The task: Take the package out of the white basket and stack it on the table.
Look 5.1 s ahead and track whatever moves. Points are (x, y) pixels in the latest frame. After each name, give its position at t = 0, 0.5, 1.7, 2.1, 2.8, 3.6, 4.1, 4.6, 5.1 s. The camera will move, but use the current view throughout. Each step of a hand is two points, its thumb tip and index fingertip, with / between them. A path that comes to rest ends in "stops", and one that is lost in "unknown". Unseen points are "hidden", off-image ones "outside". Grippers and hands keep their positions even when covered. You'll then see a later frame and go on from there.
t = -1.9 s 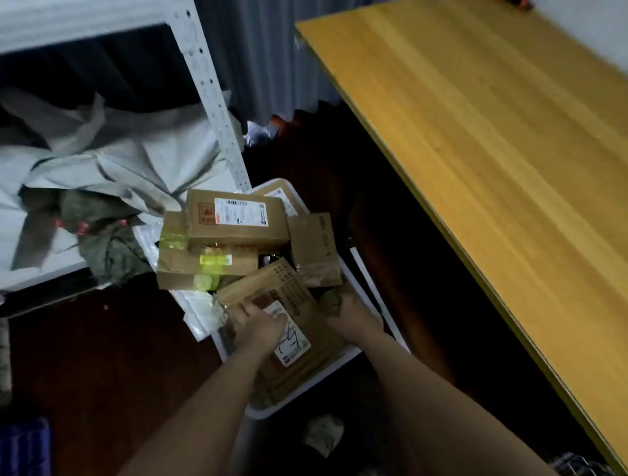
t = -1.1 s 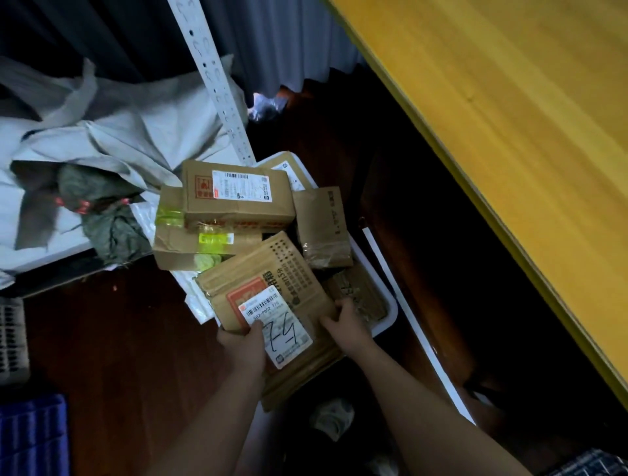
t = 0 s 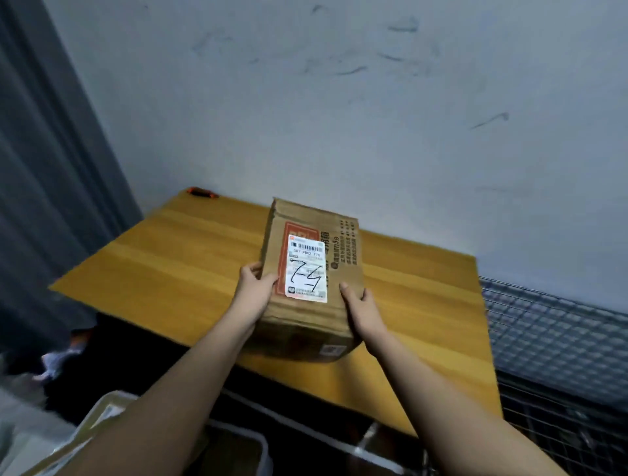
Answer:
large cardboard box marked 7-4: (310, 277) (432, 278) (447, 273) (450, 278) stops
small flat cardboard box with black lettering: (170, 430) (170, 430) (170, 430) (170, 430) (170, 430) (170, 430) (170, 424) (168, 422) (157, 342)
left hand: (278, 273)/(264, 264) (419, 265)/(396, 246) (445, 260)/(428, 256) (394, 245)/(386, 246) (149, 368)/(148, 376) (166, 448)/(158, 458) (175, 441)/(166, 443) (169, 444)/(150, 447) (141, 370)/(116, 370)
right hand: (339, 283)/(348, 288) (474, 283)/(481, 286) (497, 269)/(502, 267) (465, 244)/(464, 245) (215, 354)/(220, 358) (182, 438)/(198, 414) (187, 430)/(193, 424) (188, 427)/(202, 417) (175, 352)/(190, 346)

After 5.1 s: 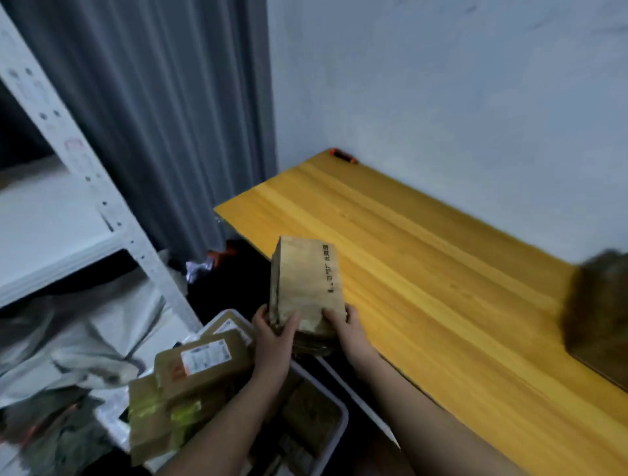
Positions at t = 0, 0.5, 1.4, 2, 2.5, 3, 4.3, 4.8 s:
small flat cardboard box with black lettering: (307, 290) (489, 267) (547, 276) (557, 281) stops
cardboard box with red stamp and white label: (202, 363) (202, 363) (202, 363) (202, 363) (202, 363) (202, 363) (210, 324) (369, 257)
left hand: (295, 311)/(271, 301) (481, 269)/(459, 262) (548, 272)/(524, 270) (516, 256)/(511, 253) (312, 276)/(310, 282) (183, 379)/(174, 384) (162, 345)/(156, 349) (329, 267)/(310, 252)
right hand: (325, 306)/(333, 304) (524, 281)/(524, 297) (574, 288)/(593, 300) (561, 264)/(575, 252) (358, 281)/(355, 279) (245, 353)/(251, 348) (261, 310)/(274, 302) (424, 247)/(446, 244)

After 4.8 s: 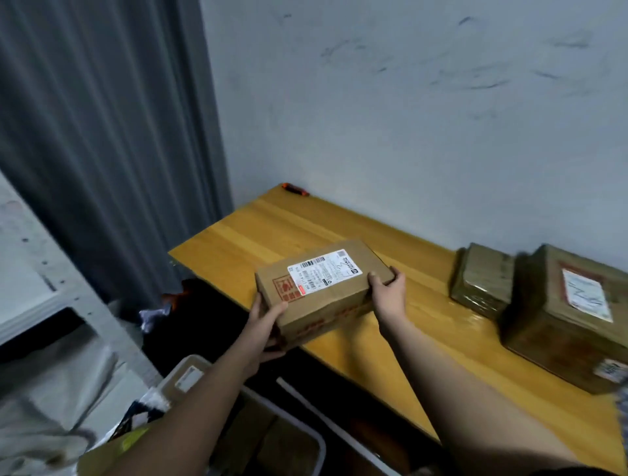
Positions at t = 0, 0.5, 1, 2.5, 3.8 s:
cardboard box with red stamp and white label: (322, 288) (455, 257) (492, 255) (495, 262) (495, 262)
left hand: (287, 301)/(269, 288) (469, 278)/(421, 275) (523, 266)/(489, 276) (226, 342)/(220, 349) (282, 451)/(271, 462)
right hand: (370, 272)/(389, 267) (486, 258)/(509, 259) (522, 261)/(535, 254) (296, 323)/(296, 318) (294, 445)/(306, 430)

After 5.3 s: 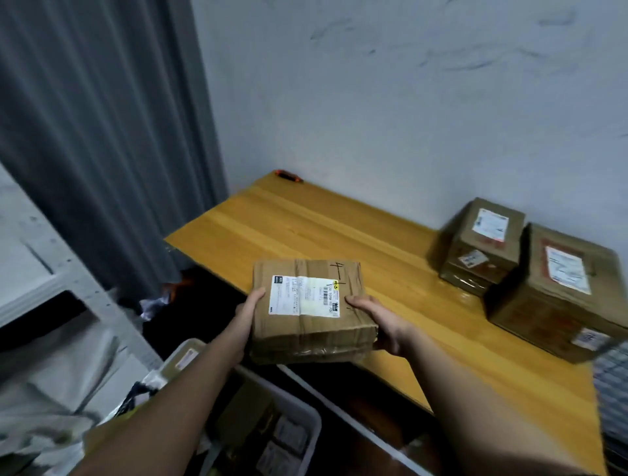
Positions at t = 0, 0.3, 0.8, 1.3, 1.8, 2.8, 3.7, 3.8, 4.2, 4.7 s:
worn taped cardboard box with white label: (311, 308) (396, 297) (457, 291) stops
small cardboard box with wide label and plain underside: (242, 412) (242, 412) (242, 412) (242, 412) (242, 412) (242, 412) (240, 410) (241, 415) (241, 418) (235, 373)
left hand: (266, 285)/(274, 302) (360, 271)/(367, 288) (433, 269)/(420, 275) (433, 274)/(411, 272) (421, 264)/(407, 263) (204, 423)/(187, 429) (234, 424)/(227, 432) (233, 423)/(228, 433) (223, 432)/(222, 444) (196, 364)/(208, 375)
right hand: (344, 298)/(348, 299) (434, 296)/(435, 304) (490, 296)/(493, 310) (484, 300)/(494, 311) (513, 292)/(523, 302) (250, 397)/(259, 377) (251, 410)/(263, 388) (252, 409)/(263, 391) (257, 400)/(265, 393) (267, 337)/(271, 350)

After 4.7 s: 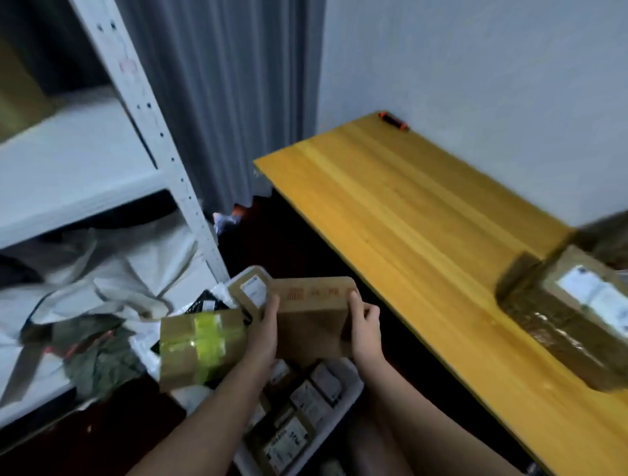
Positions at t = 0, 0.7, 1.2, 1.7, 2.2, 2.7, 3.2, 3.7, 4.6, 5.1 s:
small cardboard box with wide label and plain underside: (312, 316) (537, 307) (585, 365) (572, 366) (569, 358) stops
cardboard box with yellow tape: (202, 347) (202, 347) (202, 347) (202, 347) (202, 347) (202, 347) (202, 347) (205, 336) (278, 246) (451, 228)
left hand: (274, 293)/(281, 307) (512, 279)/(500, 256) (563, 342)/(542, 315) (548, 344)/(517, 319) (398, 258)/(390, 265) (196, 335)/(177, 328) (194, 359)/(168, 356) (184, 346)/(158, 347) (212, 249)/(208, 248) (407, 200)/(394, 211)
right hand: (353, 291)/(351, 305) (595, 325)/(600, 329) (616, 395)/outside (609, 395)/(627, 409) (505, 296)/(501, 290) (291, 311)/(299, 302) (244, 339)/(257, 324) (232, 338)/(245, 330) (343, 239)/(357, 242) (563, 222)/(563, 232)

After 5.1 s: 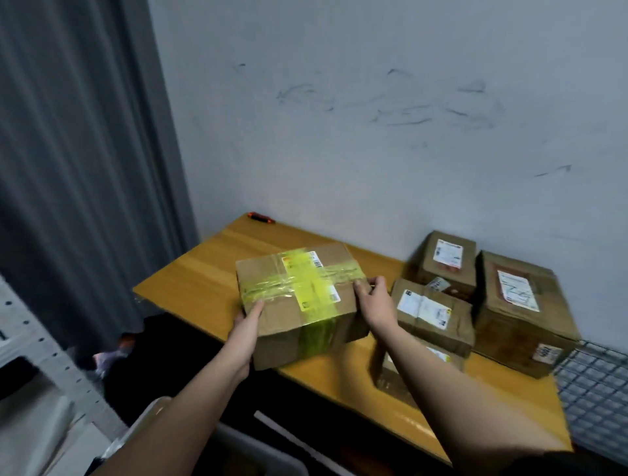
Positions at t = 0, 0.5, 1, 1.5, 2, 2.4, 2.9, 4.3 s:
cardboard box with yellow tape: (302, 302) (354, 255) (372, 247) (375, 256) (383, 253) (389, 252) stops
left hand: (260, 296)/(259, 305) (333, 263)/(331, 277) (370, 259)/(368, 269) (382, 268)/(379, 278) (373, 264)/(372, 268) (293, 250)/(286, 250) (141, 386)/(127, 386) (173, 451)/(171, 452)
right hand: (357, 278)/(364, 282) (394, 236)/(400, 229) (398, 233)/(404, 225) (399, 244)/(405, 235) (393, 235)/(395, 231) (337, 233)/(338, 232) (211, 361)/(214, 354) (195, 426)/(201, 416)

